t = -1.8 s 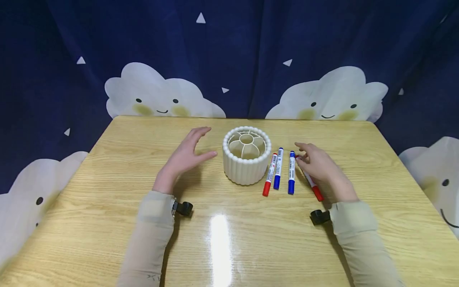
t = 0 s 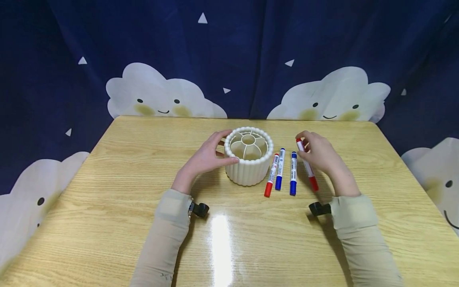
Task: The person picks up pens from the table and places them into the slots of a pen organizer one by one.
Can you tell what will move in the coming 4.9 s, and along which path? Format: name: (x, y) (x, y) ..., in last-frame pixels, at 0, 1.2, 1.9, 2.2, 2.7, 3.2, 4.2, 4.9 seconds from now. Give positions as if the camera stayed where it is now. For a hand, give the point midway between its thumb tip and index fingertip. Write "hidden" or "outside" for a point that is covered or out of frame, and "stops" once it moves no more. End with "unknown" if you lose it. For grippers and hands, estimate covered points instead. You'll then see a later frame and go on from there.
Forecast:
red-capped white marker: (307, 165) (290, 144) (285, 119) (278, 112) (262, 108) (252, 118) (248, 126) (246, 129)
right hand: (299, 145) (288, 125) (289, 100) (284, 94) (267, 91) (255, 101) (248, 123) (246, 125)

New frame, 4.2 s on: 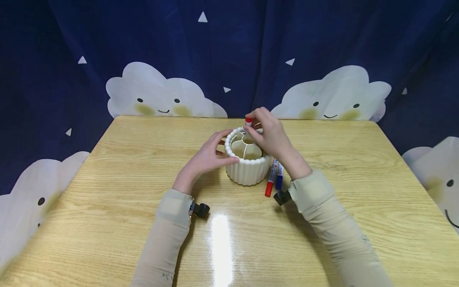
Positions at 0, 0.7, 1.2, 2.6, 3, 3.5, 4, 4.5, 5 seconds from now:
blue-capped white marker: (294, 173) (294, 173) (294, 173) (294, 173) (294, 173) (294, 174) (295, 171) (294, 165) (293, 151)
right hand: (248, 122) (247, 125) (260, 124) (297, 149) (296, 152) (292, 153) (294, 150) (295, 142) (294, 129)

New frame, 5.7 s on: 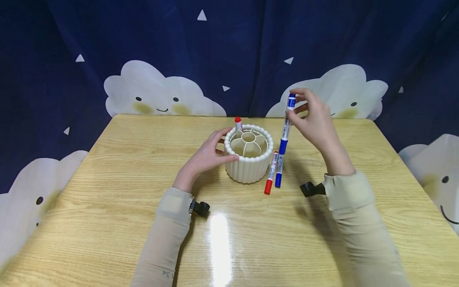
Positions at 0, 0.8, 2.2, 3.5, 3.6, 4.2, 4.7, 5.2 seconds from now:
blue-capped white marker: (287, 124) (270, 110) (257, 125) stops
right hand: (291, 101) (274, 90) (258, 121) (277, 123) (279, 125) (282, 142) (283, 147) (285, 146)

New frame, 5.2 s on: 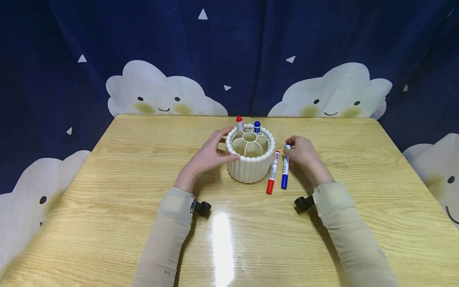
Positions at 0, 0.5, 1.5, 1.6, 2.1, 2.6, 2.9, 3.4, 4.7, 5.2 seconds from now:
blue-capped white marker: (286, 167) (288, 160) (285, 141) (284, 138) (281, 124) (275, 125) (270, 130) (265, 136) (260, 139) (260, 139)
right hand: (287, 145) (289, 137) (289, 115) (289, 113) (289, 98) (281, 104) (275, 112) (266, 124) (277, 127) (285, 135)

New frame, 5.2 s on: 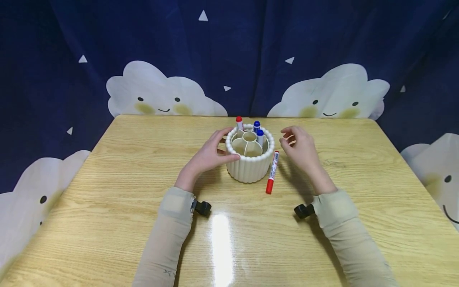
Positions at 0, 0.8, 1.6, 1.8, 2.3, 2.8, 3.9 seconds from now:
red-capped white marker: (273, 172) (272, 172) (279, 172) (282, 170) (282, 154) (275, 135) (257, 138)
right hand: (284, 135) (277, 152) (281, 152) (283, 148) (284, 131) (278, 108) (261, 122)

